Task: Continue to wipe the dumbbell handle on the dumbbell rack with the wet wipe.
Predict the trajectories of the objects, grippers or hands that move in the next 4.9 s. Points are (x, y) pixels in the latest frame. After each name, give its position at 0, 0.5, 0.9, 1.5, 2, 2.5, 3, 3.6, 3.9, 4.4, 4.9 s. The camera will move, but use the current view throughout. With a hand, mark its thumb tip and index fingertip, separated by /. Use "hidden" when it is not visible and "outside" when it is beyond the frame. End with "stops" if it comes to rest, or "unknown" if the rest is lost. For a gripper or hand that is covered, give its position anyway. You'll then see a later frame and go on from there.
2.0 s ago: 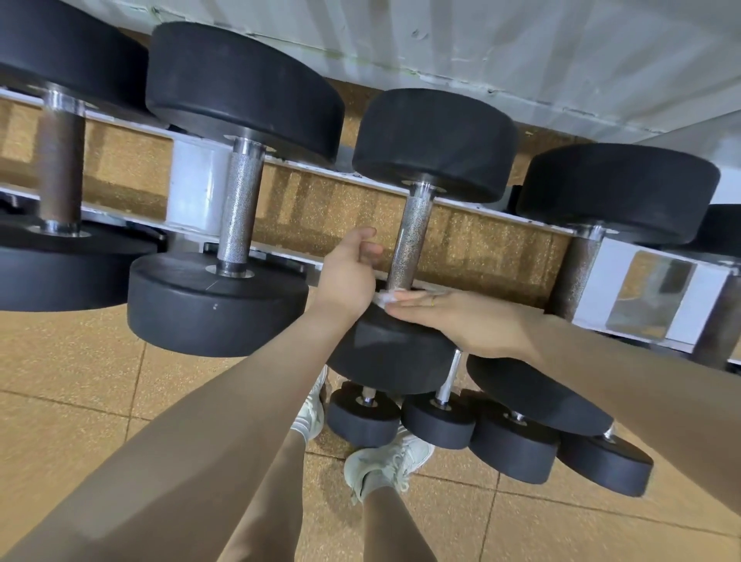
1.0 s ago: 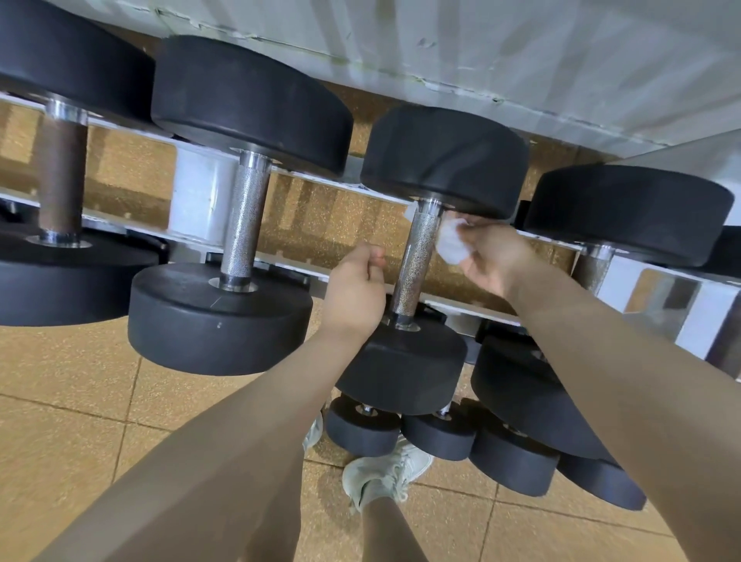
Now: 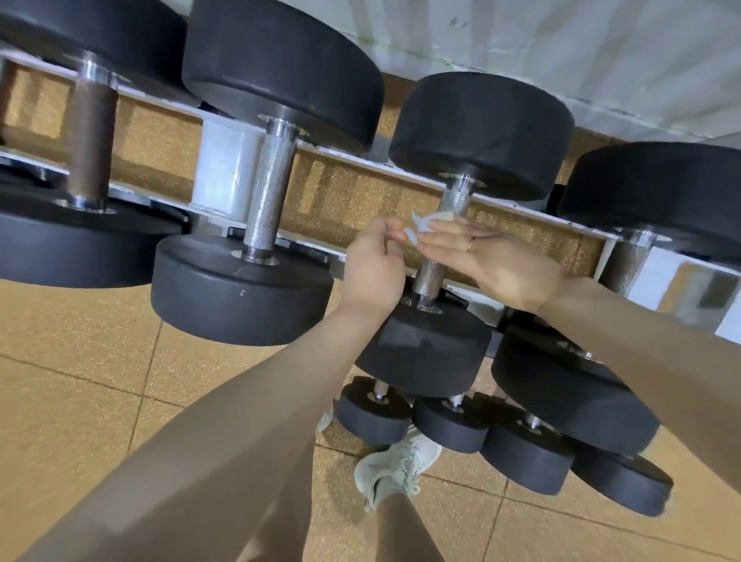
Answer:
white wet wipe: (426, 224) (459, 299) (457, 413) (159, 260) (307, 136) (276, 149) (273, 152) (284, 166) (282, 146) (275, 161) (271, 163)
left hand: (383, 245)/(408, 231) (410, 273)/(428, 257) (414, 373)/(430, 385) (115, 189)/(118, 246) (211, 176)/(232, 141) (252, 208)/(270, 172) (251, 202)/(263, 164) (236, 188)/(252, 179) (220, 197)/(225, 198) (259, 243)/(247, 219) (258, 241)/(250, 227)
right hand: (431, 252)/(408, 237) (473, 289)/(440, 274) (483, 369)/(461, 375) (183, 224)/(156, 227) (307, 131)/(298, 143) (280, 138)/(290, 144) (256, 123)/(263, 148) (262, 137)/(295, 152) (269, 148)/(305, 146) (260, 136)/(286, 149) (267, 145)/(269, 148)

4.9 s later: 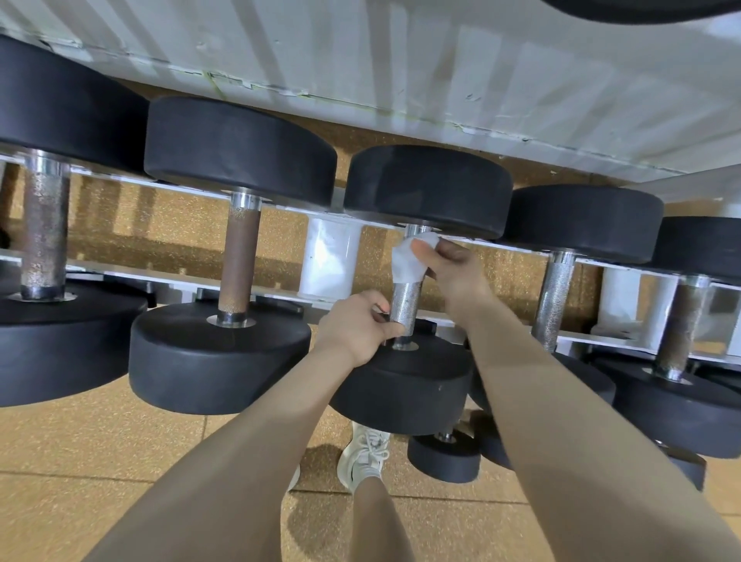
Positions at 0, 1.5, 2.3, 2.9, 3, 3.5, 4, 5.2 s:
white wet wipe: (410, 258) (410, 274) (435, 256) (428, 268) (427, 264) (423, 319) (422, 325) (384, 306)
left hand: (403, 327)/(390, 315) (402, 329)/(392, 322) (396, 323)/(390, 320) (393, 320)/(389, 317) (392, 320)/(388, 317) (393, 322)/(390, 320) (392, 322)/(391, 320) (347, 303)/(351, 297)
right hand: (407, 245)/(406, 246) (389, 289)/(401, 289) (438, 265)/(426, 264) (435, 269)/(431, 275) (428, 269)/(426, 255) (432, 319)/(420, 325) (439, 326)/(427, 330) (397, 321)/(384, 319)

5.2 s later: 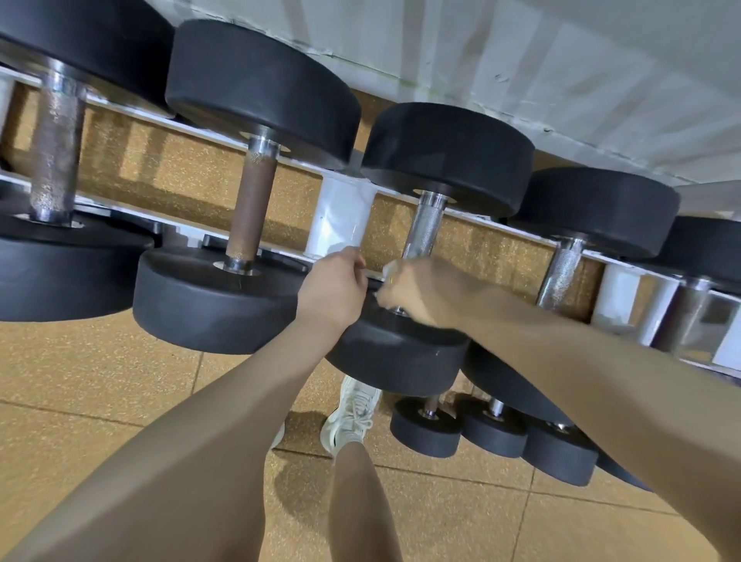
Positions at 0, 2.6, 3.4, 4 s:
white wet wipe: (390, 271) (451, 235) (391, 226) (407, 217)
left hand: (355, 263)/(359, 259) (371, 279)/(405, 253) (374, 273)/(402, 251) (379, 284)/(395, 294)
right hand: (402, 286)/(389, 285) (454, 236)/(451, 229) (412, 240)/(386, 222) (429, 227)/(421, 240)

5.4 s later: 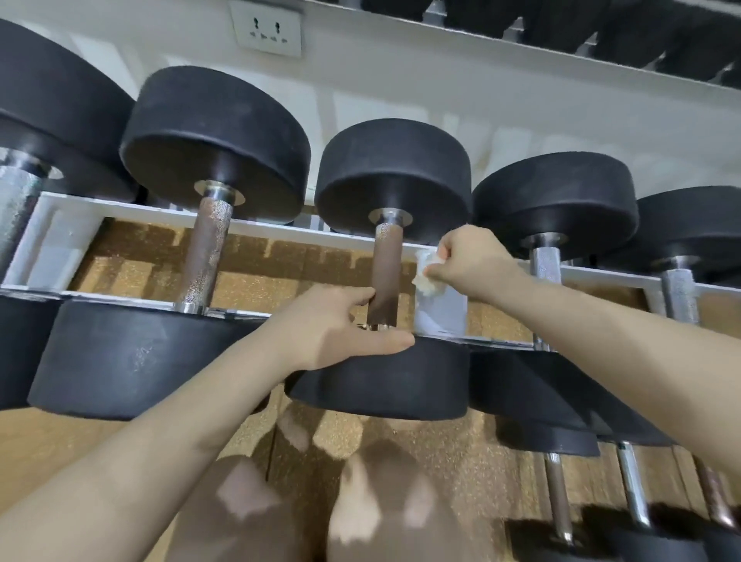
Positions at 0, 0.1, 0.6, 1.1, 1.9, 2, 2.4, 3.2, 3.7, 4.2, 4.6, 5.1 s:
white wet wipe: (426, 276) (407, 262) (407, 262) (405, 227) (383, 238) (381, 247) (371, 238) (363, 266) (343, 214) (369, 316) (364, 303) (419, 281)
left hand: (415, 337)/(382, 281) (421, 338)/(382, 281) (414, 335)/(386, 286) (414, 334)/(383, 284) (414, 332)/(378, 288) (414, 333)/(374, 288) (412, 333)/(365, 293) (412, 329)/(361, 283) (411, 330)/(355, 297) (414, 332)/(344, 346) (415, 329)/(348, 348) (413, 335)/(384, 271)
right hand: (435, 264)/(450, 268) (406, 258)/(420, 262) (410, 249)/(405, 247) (417, 222)/(411, 233) (410, 241)/(405, 242) (405, 258)/(390, 260) (399, 252)/(379, 254) (385, 262)/(370, 276) (375, 228)/(356, 239) (356, 304)/(359, 317) (371, 291)/(361, 297) (442, 270)/(428, 265)

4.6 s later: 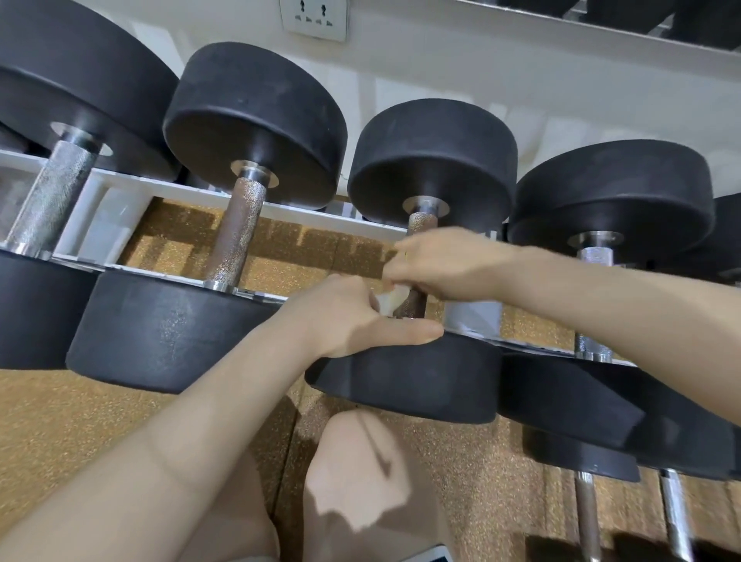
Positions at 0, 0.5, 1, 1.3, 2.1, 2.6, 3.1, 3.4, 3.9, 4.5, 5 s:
white wet wipe: (393, 295) (454, 278) (439, 311) (398, 228) (435, 308) (431, 275) (401, 244) (444, 304) (399, 264) (396, 262) (400, 240)
left hand: (446, 328)/(372, 341) (443, 334)/(417, 264) (436, 331)/(417, 275) (436, 329)/(417, 274) (434, 333)/(379, 323) (428, 337)/(376, 324) (430, 329)/(376, 321) (432, 336)/(376, 327) (431, 329)/(379, 326) (429, 332)/(378, 329) (431, 327)/(406, 317)
right hand: (402, 283)/(390, 289) (480, 268)/(465, 261) (453, 310)/(429, 309) (430, 240)/(406, 225) (447, 316)/(444, 320) (443, 277)/(414, 265) (435, 248)/(413, 236) (460, 319)/(428, 315) (414, 284)/(405, 297) (405, 278)/(394, 293) (439, 228)/(418, 217)

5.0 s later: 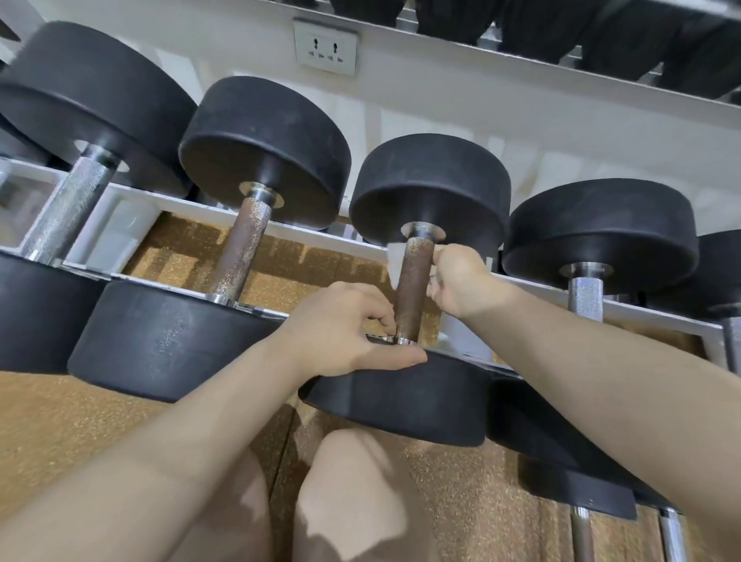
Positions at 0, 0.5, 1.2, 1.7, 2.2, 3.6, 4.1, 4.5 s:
white wet wipe: (396, 263) (440, 292) (385, 250) (395, 249) (442, 303) (432, 296) (383, 292) (269, 257)
left hand: (420, 347)/(398, 338) (422, 344)/(395, 337) (421, 348)/(386, 344) (419, 345)/(380, 343) (416, 346)/(379, 347) (420, 349)/(394, 335) (368, 285)/(363, 292) (239, 258)/(229, 228)
right hand: (434, 253)/(414, 241) (457, 301)/(429, 283) (421, 265)/(410, 266) (444, 259)/(414, 262) (461, 294)/(436, 299) (455, 300)/(418, 293) (368, 257)/(356, 275) (307, 241)/(300, 241)

